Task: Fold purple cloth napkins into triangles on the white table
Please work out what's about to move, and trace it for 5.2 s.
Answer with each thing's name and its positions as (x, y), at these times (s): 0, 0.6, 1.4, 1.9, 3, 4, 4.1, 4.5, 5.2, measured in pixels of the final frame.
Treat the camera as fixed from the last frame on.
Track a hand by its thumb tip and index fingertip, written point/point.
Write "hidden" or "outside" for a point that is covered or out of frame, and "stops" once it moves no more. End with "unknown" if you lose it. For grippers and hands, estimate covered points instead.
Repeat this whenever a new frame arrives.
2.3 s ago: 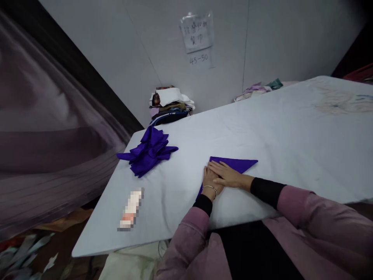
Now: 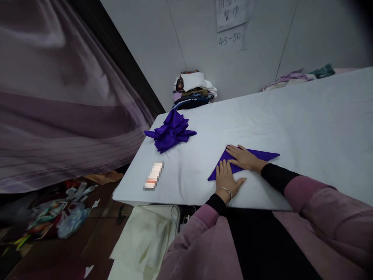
left hand: (245, 178)/(228, 162) (218, 190)/(206, 178) (242, 166)/(228, 152) unknown
right hand: (229, 162)/(224, 150) (227, 162)/(223, 151) (229, 156)/(224, 147) (245, 157)/(239, 142) (231, 155)/(226, 144) stops

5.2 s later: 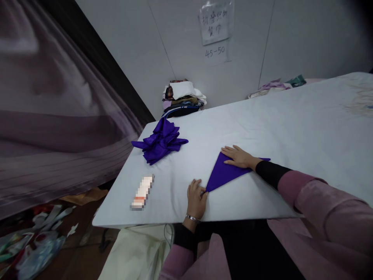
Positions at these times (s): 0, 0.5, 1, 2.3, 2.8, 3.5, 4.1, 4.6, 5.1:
left hand: (204, 193)/(206, 193) (201, 194)/(206, 192) (200, 194)/(205, 192) (237, 172)/(228, 160) (239, 173)/(225, 159) (238, 174)/(226, 160) (238, 173)/(225, 160) (238, 173)/(224, 160) (233, 174)/(226, 161)

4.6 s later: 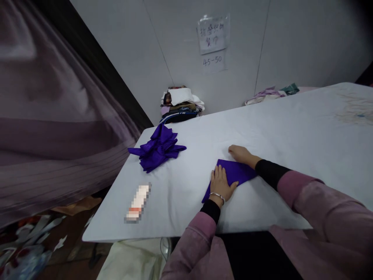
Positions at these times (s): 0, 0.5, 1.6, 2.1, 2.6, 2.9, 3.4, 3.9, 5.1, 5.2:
left hand: (238, 182)/(223, 168) (232, 182)/(225, 168) (237, 182)/(226, 165) (227, 193)/(213, 178) (204, 212)/(197, 195) (222, 190)/(219, 177) (234, 182)/(221, 169) (234, 178)/(222, 164) unknown
right hand: (232, 152)/(230, 153) (227, 189)/(220, 172) (218, 178)/(212, 166) (219, 179)/(213, 165) (219, 179)/(212, 166) (218, 178)/(213, 166) (222, 172)/(214, 160) (225, 160)/(220, 149) (343, 136)/(341, 140) (324, 139)/(324, 138)

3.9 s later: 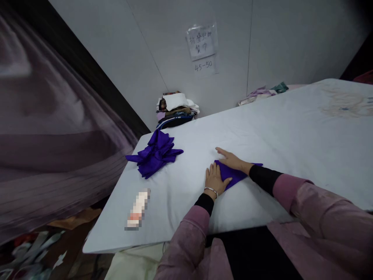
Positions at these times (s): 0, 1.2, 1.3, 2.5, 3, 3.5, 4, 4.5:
right hand: (221, 160)/(215, 150) (327, 129)/(326, 133) (311, 133)/(311, 132) (260, 133)/(255, 139) (217, 188)/(213, 170) (252, 169)/(250, 157) (233, 192)/(226, 176) (234, 191)/(227, 177)

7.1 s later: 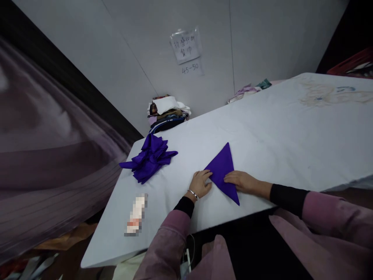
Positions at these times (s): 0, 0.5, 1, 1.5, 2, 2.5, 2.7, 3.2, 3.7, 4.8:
purple cloth napkin: (223, 170) (225, 161) (223, 162) (223, 162) (222, 161) (223, 161) (222, 160) (222, 161) (216, 172) (211, 170)
left hand: (210, 184)/(214, 174) (209, 170)/(210, 164) (208, 170)/(210, 165) (208, 169)/(210, 166) (206, 167)/(207, 164) (205, 166)/(205, 163) (204, 167)/(205, 164) (203, 167)/(205, 166) (205, 166)/(205, 163) (225, 164)/(227, 163)
right hand: (231, 184)/(222, 183) (226, 159)/(225, 158) (224, 149)/(226, 151) (224, 147)/(228, 150) (227, 146)/(227, 146) (227, 146)/(226, 143) (228, 146)/(226, 143) (228, 147)/(225, 144) (232, 163)/(228, 158) (236, 163)/(231, 161)

